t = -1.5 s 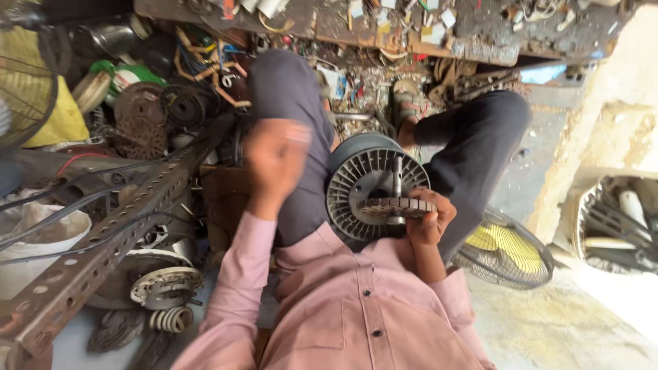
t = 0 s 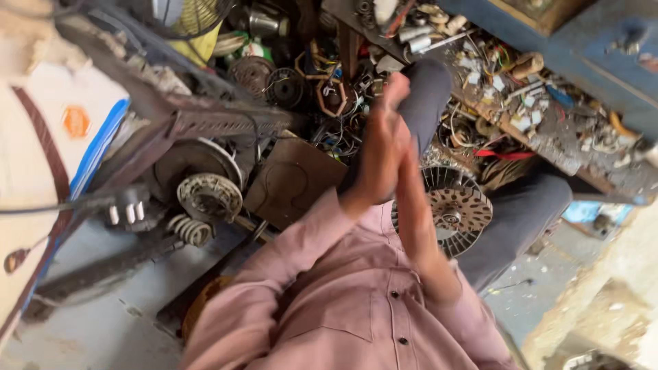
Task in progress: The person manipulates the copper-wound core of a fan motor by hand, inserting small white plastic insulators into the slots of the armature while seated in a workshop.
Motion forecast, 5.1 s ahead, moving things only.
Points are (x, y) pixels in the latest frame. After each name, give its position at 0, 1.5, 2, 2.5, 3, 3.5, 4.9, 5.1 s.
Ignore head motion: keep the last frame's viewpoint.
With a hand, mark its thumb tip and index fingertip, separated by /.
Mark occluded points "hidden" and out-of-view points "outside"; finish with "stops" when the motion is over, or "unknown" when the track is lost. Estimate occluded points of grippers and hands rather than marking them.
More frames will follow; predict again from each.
slotted metal motor core with shaft: (454, 211) (495, 212) (527, 208) (502, 202) (477, 205) stops
white plastic bag: hidden hidden hidden hidden (383, 115) (392, 93) (376, 132) (344, 143)
right hand: (438, 186)/(426, 137) (530, 197)/(527, 186) (561, 204)/(553, 185) (558, 207)/(562, 184) (370, 182)/(445, 123) (421, 154)/(405, 141) (358, 202)/(348, 191) (320, 191)/(317, 184)

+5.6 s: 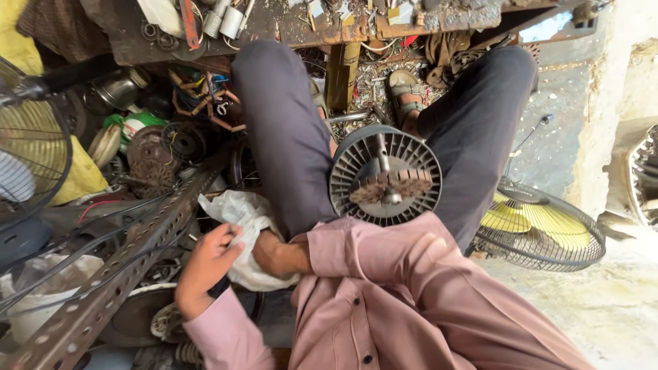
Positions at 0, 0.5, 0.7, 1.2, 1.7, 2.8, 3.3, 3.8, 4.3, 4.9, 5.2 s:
slotted metal motor core with shaft: (391, 187) (391, 187) (391, 187) (391, 187) (391, 187) (391, 187) (384, 191) (389, 196) (378, 187) (377, 189) (379, 195)
white plastic bag: (247, 231) (243, 236) (252, 247) (244, 243) stops
small white plastic insulator: hidden hidden hidden hidden (426, 196) (373, 273) (384, 219) (372, 212) (363, 201) stops
left hand: (242, 245)/(240, 234) (228, 258)/(223, 245) (237, 258)/(229, 244) (311, 157)/(306, 137) (339, 162)/(340, 153) (371, 266)/(368, 268) (358, 212)/(359, 191) (363, 206)/(366, 211) (370, 202)/(356, 190) (361, 200)/(343, 173) (344, 228)/(333, 220)
right hand: (254, 263)/(256, 259) (274, 279)/(263, 270) (324, 260)/(316, 249) (393, 220)/(390, 203) (440, 207)/(441, 204) (381, 261)/(381, 266) (387, 212)/(397, 208) (381, 205)/(391, 204) (384, 195)/(387, 192) (388, 227)/(390, 215) (382, 230)/(384, 223)

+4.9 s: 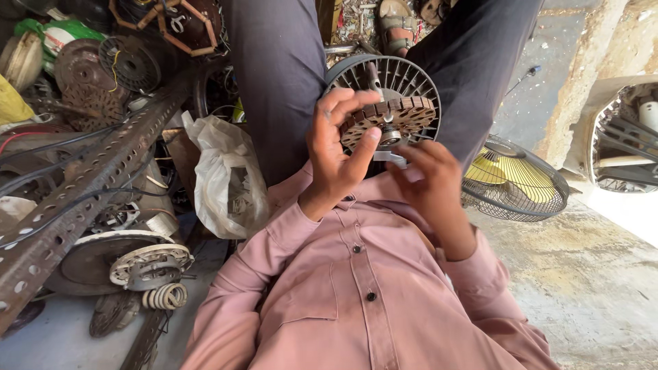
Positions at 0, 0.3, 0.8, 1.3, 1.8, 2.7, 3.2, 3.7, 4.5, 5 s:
slotted metal motor core with shaft: (389, 119) (391, 127) (391, 127) (391, 127) (413, 118) (389, 121) (391, 120) (397, 125) stops
small white plastic insulator: (396, 158) (385, 162) (387, 194) (385, 196) (422, 130) (390, 126) (390, 130) stops
small white plastic insulator: hidden hidden hidden hidden hidden hidden (398, 166) (401, 185) (383, 185) (410, 162)
left hand: (373, 129)/(355, 95) (352, 160)/(340, 150) (386, 192)/(383, 192) (384, 194)/(379, 195) (400, 126)/(410, 98) (383, 129)/(371, 115) (393, 123)/(352, 74) (386, 177)/(392, 190) (381, 191)/(379, 192) (397, 171)/(398, 154)
right hand: (394, 164)/(398, 151) (387, 168)/(390, 159) (394, 187)/(396, 188) (388, 196)/(389, 196) (407, 132)/(425, 133) (398, 125)/(415, 130) (401, 177)/(403, 159) (409, 195)/(413, 195) (389, 188)/(392, 193) (404, 168)/(420, 157)

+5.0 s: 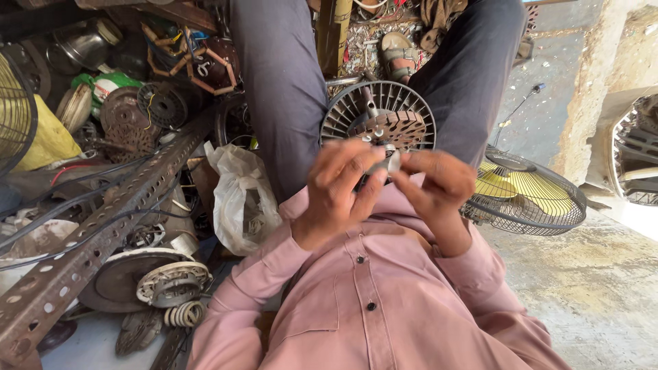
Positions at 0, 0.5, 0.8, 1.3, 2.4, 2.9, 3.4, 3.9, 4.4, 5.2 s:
small white plastic insulator: (393, 161) (375, 136) (380, 134) (369, 131) stops
small white plastic insulator: hidden hidden hidden (393, 169) (438, 166) (382, 167) (386, 171) (387, 183) (373, 190) (379, 136)
left hand: (377, 168)/(377, 153) (362, 137)/(365, 111) (372, 132)/(362, 111) (357, 134)/(349, 119) (430, 260)/(438, 248) (386, 184)/(380, 184) (376, 183)/(371, 180) (370, 192)/(372, 188) (369, 194)/(366, 195) (361, 123)/(371, 111)
right hand: (388, 168)/(401, 156) (376, 142)/(390, 130) (383, 133)/(395, 132) (393, 176)/(394, 163) (443, 169)/(453, 170) (395, 181)/(399, 169) (387, 183)/(388, 172) (391, 186)/(393, 193) (379, 192)/(378, 197) (383, 134)/(392, 133)

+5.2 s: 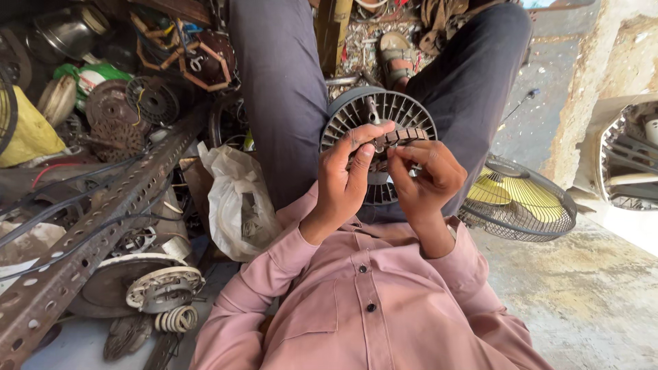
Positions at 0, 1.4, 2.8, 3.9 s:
slotted metal motor core with shaft: (389, 141) (383, 142) (388, 150) (401, 147)
small white plastic insulator: (394, 177) (394, 177) (390, 191) (401, 153)
left hand: (372, 141)/(383, 129) (382, 145)/(364, 109) (388, 200)/(385, 194) (385, 140)/(389, 107)
right hand: (392, 150)/(401, 149) (404, 175)/(413, 167) (395, 197)/(398, 200) (400, 164)/(413, 157)

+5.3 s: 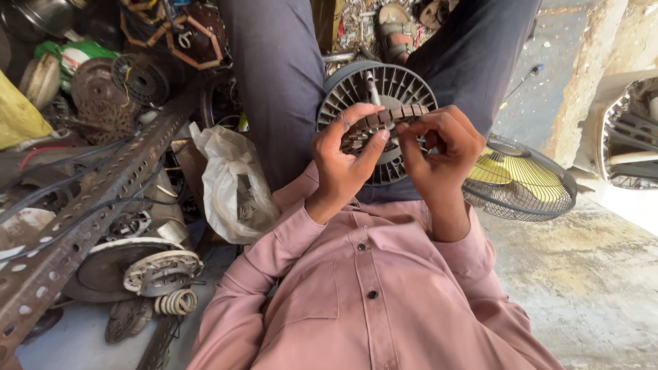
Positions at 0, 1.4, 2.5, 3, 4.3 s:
slotted metal motor core with shaft: (387, 121) (403, 124) (403, 124) (398, 114) (388, 131)
small white plastic insulator: hidden (391, 177) (403, 133) (385, 126) (397, 116)
left hand: (384, 131)/(374, 109) (390, 183)/(387, 180) (392, 136)/(389, 112) (373, 117)/(385, 100) (383, 140)/(382, 110)
right hand: (404, 124)/(419, 133) (400, 190)/(404, 181) (403, 143)/(419, 136) (394, 124)/(405, 125) (399, 125)/(419, 135)

